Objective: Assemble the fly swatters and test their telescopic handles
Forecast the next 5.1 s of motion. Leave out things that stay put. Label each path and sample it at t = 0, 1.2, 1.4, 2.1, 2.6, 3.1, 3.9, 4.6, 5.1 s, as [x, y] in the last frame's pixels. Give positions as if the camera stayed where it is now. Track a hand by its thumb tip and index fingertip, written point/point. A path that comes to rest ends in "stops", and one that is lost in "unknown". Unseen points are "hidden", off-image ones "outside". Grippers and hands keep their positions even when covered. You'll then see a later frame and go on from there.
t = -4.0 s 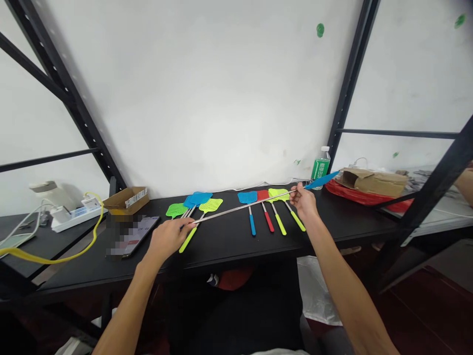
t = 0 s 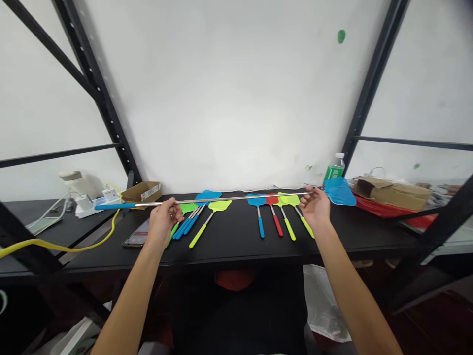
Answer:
blue telescopic fly swatter: [225, 199] [223, 202] [224, 203] [235, 208] [248, 204] [263, 203] [278, 206] [280, 207] [283, 200]
left hand: [176, 199]/[175, 208] [162, 195]/[158, 212] [156, 196]/[153, 214] [187, 202]/[184, 220] [172, 196]/[174, 217] [168, 197]/[162, 215] unknown
right hand: [313, 188]/[308, 189] [339, 183]/[330, 182] [347, 186]/[333, 183] [319, 189]/[310, 191] [332, 184]/[320, 186] [346, 184]/[331, 185] [333, 186]/[321, 188] [322, 184]/[308, 186] [335, 179]/[317, 175]

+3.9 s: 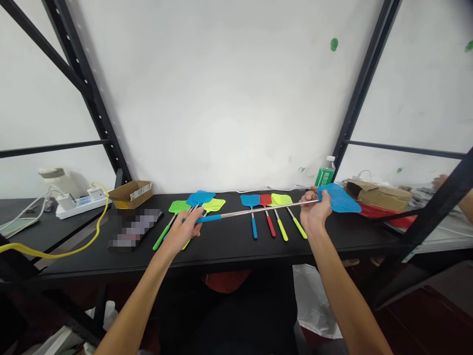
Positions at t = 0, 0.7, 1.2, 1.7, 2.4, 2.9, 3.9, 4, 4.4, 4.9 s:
blue telescopic fly swatter: [272, 208] [274, 209] [278, 202] [249, 194] [237, 208] [250, 217] [242, 212] [242, 213] [240, 215] [251, 217]
right hand: [325, 189]/[314, 190] [315, 187]/[302, 188] [327, 182]/[310, 178] unknown

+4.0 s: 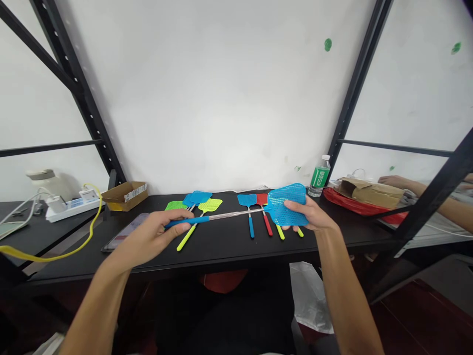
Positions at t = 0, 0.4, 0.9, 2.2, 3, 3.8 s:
blue telescopic fly swatter: [238, 213] [236, 215] [247, 217] [252, 215] [231, 214] [237, 217]
left hand: [193, 226]/[195, 223] [197, 224]/[200, 228] [201, 226]/[204, 241] [230, 232]/[229, 240] [230, 227]/[232, 220] [239, 245]/[242, 245]
right hand: [287, 204]/[279, 200] [273, 207]/[262, 204] [275, 209]/[264, 204] [287, 182]/[275, 190] [281, 187]/[273, 183] [282, 187]/[277, 185]

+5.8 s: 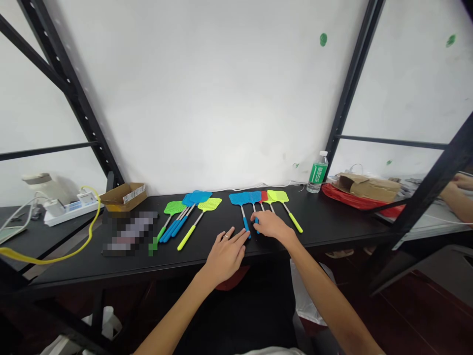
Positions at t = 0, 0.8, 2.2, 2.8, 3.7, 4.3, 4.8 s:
neon yellow fly swatter: [289, 211] [289, 211] [280, 196] [288, 211] [280, 210] stops
right hand: [257, 224]/[252, 222] [246, 227]/[243, 224] [272, 196]/[284, 203] [283, 209]/[289, 207] [272, 215]/[276, 213] [279, 212]/[278, 207] [284, 213]/[283, 210]

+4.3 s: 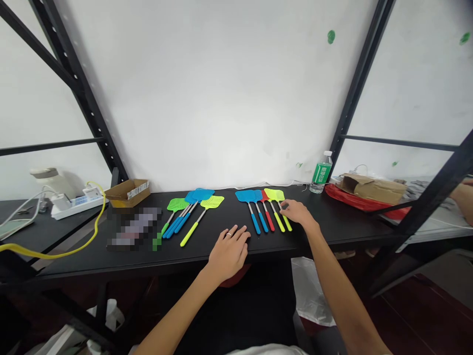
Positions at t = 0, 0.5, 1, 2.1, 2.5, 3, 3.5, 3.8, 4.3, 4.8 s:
neon yellow fly swatter: [201, 217] [201, 217] [201, 217] [201, 217] [203, 216] [214, 213] [236, 213] [237, 213] [235, 214] [230, 208]
left hand: [246, 245]/[251, 237] [245, 245]/[251, 237] [245, 245]/[251, 237] [222, 229]/[224, 219] [198, 227]/[196, 226] [203, 223]/[204, 224] [215, 227]/[217, 228] [218, 225]/[220, 229] [216, 220]/[215, 224] [208, 215]/[210, 213]
right hand: [282, 211]/[281, 207] [286, 212]/[285, 209] [285, 212]/[284, 209] [286, 206]/[287, 205] [284, 205]/[284, 204] [279, 205]/[279, 203] [271, 201]/[266, 191] [269, 200]/[263, 197] [266, 201]/[266, 202] [272, 195]/[267, 182]

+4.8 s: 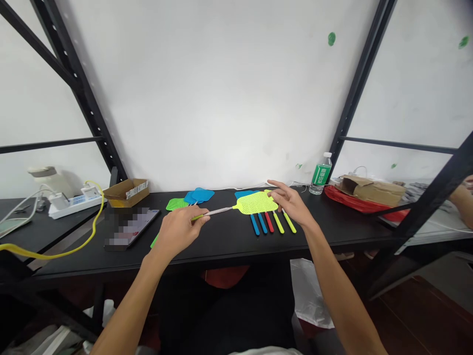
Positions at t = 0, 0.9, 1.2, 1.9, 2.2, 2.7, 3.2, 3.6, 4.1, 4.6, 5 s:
neon yellow fly swatter: [229, 209] [231, 209] [233, 204] [245, 212] [246, 212] [247, 211] [250, 213] [254, 213] [254, 211] [260, 212] [261, 211]
left hand: [206, 216]/[208, 213] [210, 217]/[213, 214] [212, 213]/[214, 214] [238, 226]/[237, 243] [238, 226]/[229, 242] [238, 227]/[227, 242] [244, 229]/[243, 243] [244, 226]/[247, 243] [243, 231]/[232, 248] [247, 230]/[248, 248] [245, 231]/[241, 251]
right hand: [272, 196]/[266, 183] [261, 201]/[258, 204] [272, 189]/[257, 194] [250, 200]/[246, 204] [250, 200]/[248, 205] [251, 199]/[248, 205] [257, 196]/[254, 204] [263, 193]/[258, 200] [265, 191]/[261, 197] [278, 184]/[273, 192] [282, 183]/[277, 190]

